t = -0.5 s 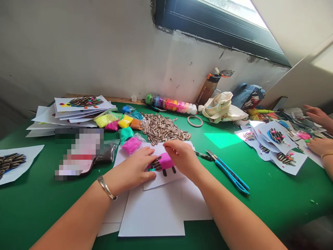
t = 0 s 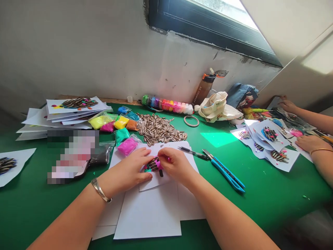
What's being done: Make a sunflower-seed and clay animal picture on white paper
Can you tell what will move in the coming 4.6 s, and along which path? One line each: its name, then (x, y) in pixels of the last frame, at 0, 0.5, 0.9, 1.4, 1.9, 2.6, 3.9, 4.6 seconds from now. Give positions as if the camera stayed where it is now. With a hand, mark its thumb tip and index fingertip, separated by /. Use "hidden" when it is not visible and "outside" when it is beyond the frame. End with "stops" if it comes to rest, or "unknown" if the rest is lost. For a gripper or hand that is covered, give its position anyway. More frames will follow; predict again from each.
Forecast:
striped sunflower seed: hidden hidden hidden hidden hidden hidden (166, 141) (151, 163)
left hand: (152, 175)/(156, 164) (152, 176)/(156, 167) (152, 176)/(155, 169) (153, 176)/(157, 168) (152, 176)/(156, 168) (154, 177)/(153, 171) (153, 176)/(156, 168) (147, 172)/(148, 172)
right hand: (163, 159)/(159, 163) (163, 161)/(157, 166) (161, 162)/(156, 166) (163, 159)/(160, 162) (161, 161)/(158, 165) (163, 160)/(164, 167) (170, 142)/(166, 145) (155, 160)/(155, 168)

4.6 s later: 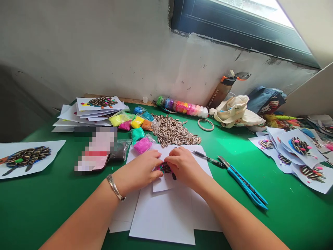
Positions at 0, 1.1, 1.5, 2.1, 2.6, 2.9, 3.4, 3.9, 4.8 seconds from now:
left hand: (161, 172)/(161, 173) (162, 174)/(158, 176) (161, 175)/(157, 178) (162, 176)/(157, 179) (162, 177)/(159, 177) (162, 177)/(161, 173) (164, 176)/(163, 174) (163, 179)/(164, 173) (164, 182)/(164, 172)
right hand: (168, 161)/(168, 169) (170, 162)/(166, 167) (171, 160)/(167, 164) (168, 161)/(166, 167) (167, 162)/(164, 167) (178, 156)/(171, 158) (178, 161)/(176, 169) (174, 166)/(175, 174) (180, 166)/(174, 172)

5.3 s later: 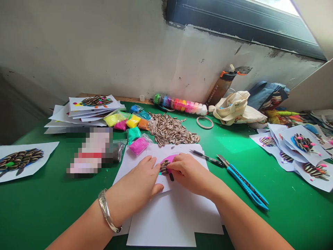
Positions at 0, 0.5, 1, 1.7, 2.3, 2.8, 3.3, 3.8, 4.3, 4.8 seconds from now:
striped sunflower seed: hidden hidden hidden hidden hidden hidden hidden (175, 143) (164, 161) hidden
left hand: (161, 186)/(162, 173) (163, 191)/(162, 172) (160, 192)/(161, 171) (160, 193)/(160, 173) (158, 198)/(161, 179) (159, 197)/(161, 185) (154, 183)/(159, 171) (156, 183)/(159, 170) (160, 182)/(158, 171) (156, 180)/(157, 177)
right hand: (175, 170)/(174, 180) (174, 168)/(175, 177) (172, 169)/(176, 179) (173, 168)/(174, 179) (173, 170)/(171, 180) (176, 166)/(170, 172) (183, 151)/(176, 153) (179, 143)/(173, 147) (171, 166)/(169, 175) (180, 143)/(174, 147)

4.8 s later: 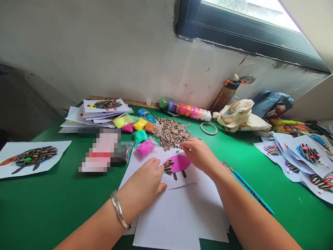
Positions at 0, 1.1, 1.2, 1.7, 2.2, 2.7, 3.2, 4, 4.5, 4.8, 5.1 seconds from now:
striped sunflower seed: (180, 147) (174, 153) (174, 158) (171, 158) (170, 158) (168, 158) hidden hidden hidden hidden hidden
left hand: (162, 182)/(162, 179) (160, 182)/(165, 164) (161, 182)/(166, 163) (165, 179)/(169, 164) (166, 180)/(168, 167) (166, 179)/(168, 169) (166, 180)/(169, 164) stops
right hand: (186, 147)/(179, 151) (178, 151)/(173, 154) (179, 156)/(174, 158) (176, 159)/(173, 164) (175, 159)/(174, 167) (173, 159)/(171, 166) (177, 160)/(177, 167) (177, 161)/(177, 168) (177, 161)/(178, 169) (177, 161)/(176, 169) (179, 158)/(175, 160)

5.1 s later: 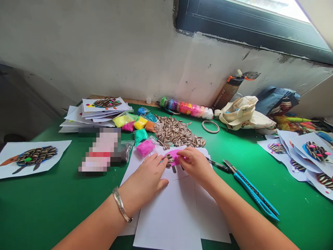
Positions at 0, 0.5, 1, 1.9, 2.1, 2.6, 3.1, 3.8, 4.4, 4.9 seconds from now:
striped sunflower seed: hidden hidden (183, 142) (176, 164) (173, 165) stops
left hand: (165, 179)/(170, 166) (164, 179)/(171, 162) (165, 183)/(174, 166) (166, 182)/(174, 169) (165, 181)/(172, 171) (165, 182)/(169, 174) (166, 183)/(170, 174) stops
right hand: (180, 157)/(175, 159) (181, 154)/(176, 156) (187, 144)/(180, 146) (180, 166)/(174, 168) (176, 165)/(171, 168) (176, 166)/(173, 170) (175, 167)/(172, 170) (178, 166)/(178, 172) stops

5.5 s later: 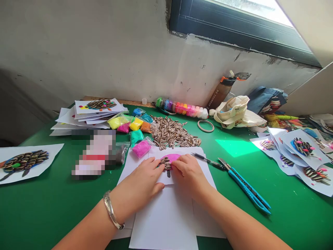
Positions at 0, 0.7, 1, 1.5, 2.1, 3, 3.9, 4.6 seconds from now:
striped sunflower seed: hidden hidden hidden (180, 134) (168, 161) (166, 164) (169, 157) (168, 158)
left hand: (162, 183)/(167, 176) (161, 183)/(165, 177) (161, 183)/(165, 174) (162, 183)/(167, 173) (171, 167)/(173, 169) (170, 167)/(167, 179) (166, 164)/(167, 162) (170, 169)/(170, 160)
right hand: (175, 165)/(175, 173) (180, 148)/(177, 153) (175, 148)/(175, 153) (181, 138)/(178, 142) (172, 156)/(172, 161) (170, 168)/(164, 171) (175, 153)/(171, 157) (174, 154)/(171, 158)

